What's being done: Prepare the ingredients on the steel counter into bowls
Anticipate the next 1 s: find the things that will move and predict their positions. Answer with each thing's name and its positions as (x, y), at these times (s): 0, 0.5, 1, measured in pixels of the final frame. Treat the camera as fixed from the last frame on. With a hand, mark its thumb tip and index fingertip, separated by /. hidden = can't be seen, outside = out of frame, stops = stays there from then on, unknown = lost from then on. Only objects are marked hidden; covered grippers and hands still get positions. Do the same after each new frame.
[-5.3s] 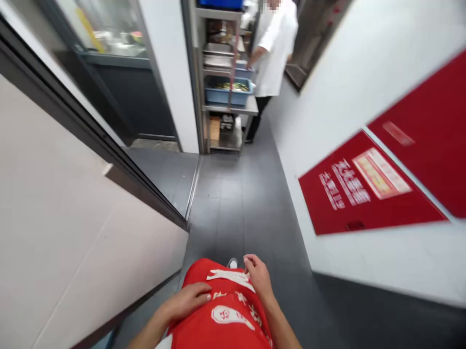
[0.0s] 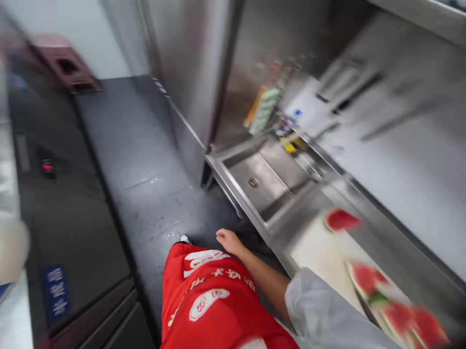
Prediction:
stainless steel fridge door: (186, 147) (186, 147) (190, 119)
right hand: (217, 236)/(213, 234) (143, 109)/(149, 110) (157, 57)/(158, 67)

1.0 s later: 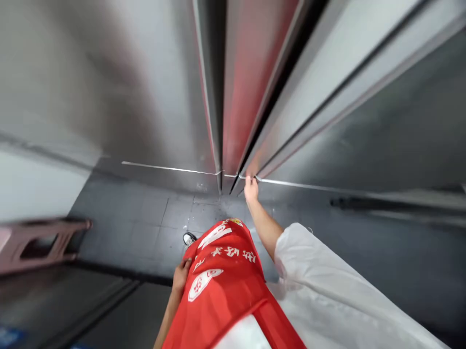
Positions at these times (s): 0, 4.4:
stainless steel fridge door: (302, 206) (279, 219)
left hand: (189, 259)/(191, 262) (300, 275)/(288, 249)
right hand: (250, 180)/(248, 186) (254, 251)/(261, 245)

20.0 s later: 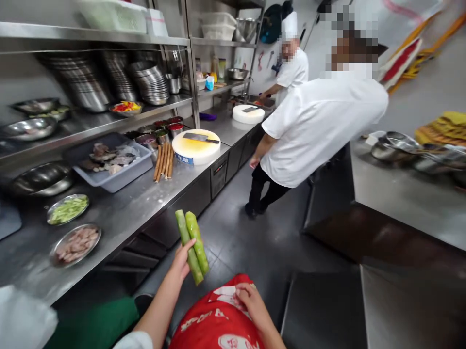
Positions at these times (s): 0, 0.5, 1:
pair of green celtuce stalks: (191, 246) (197, 167) (189, 144)
left hand: (197, 238)/(195, 237) (202, 163)/(199, 166) (190, 140)/(183, 141)
right hand: (234, 288)/(234, 292) (244, 179)/(245, 184) (213, 146)/(213, 150)

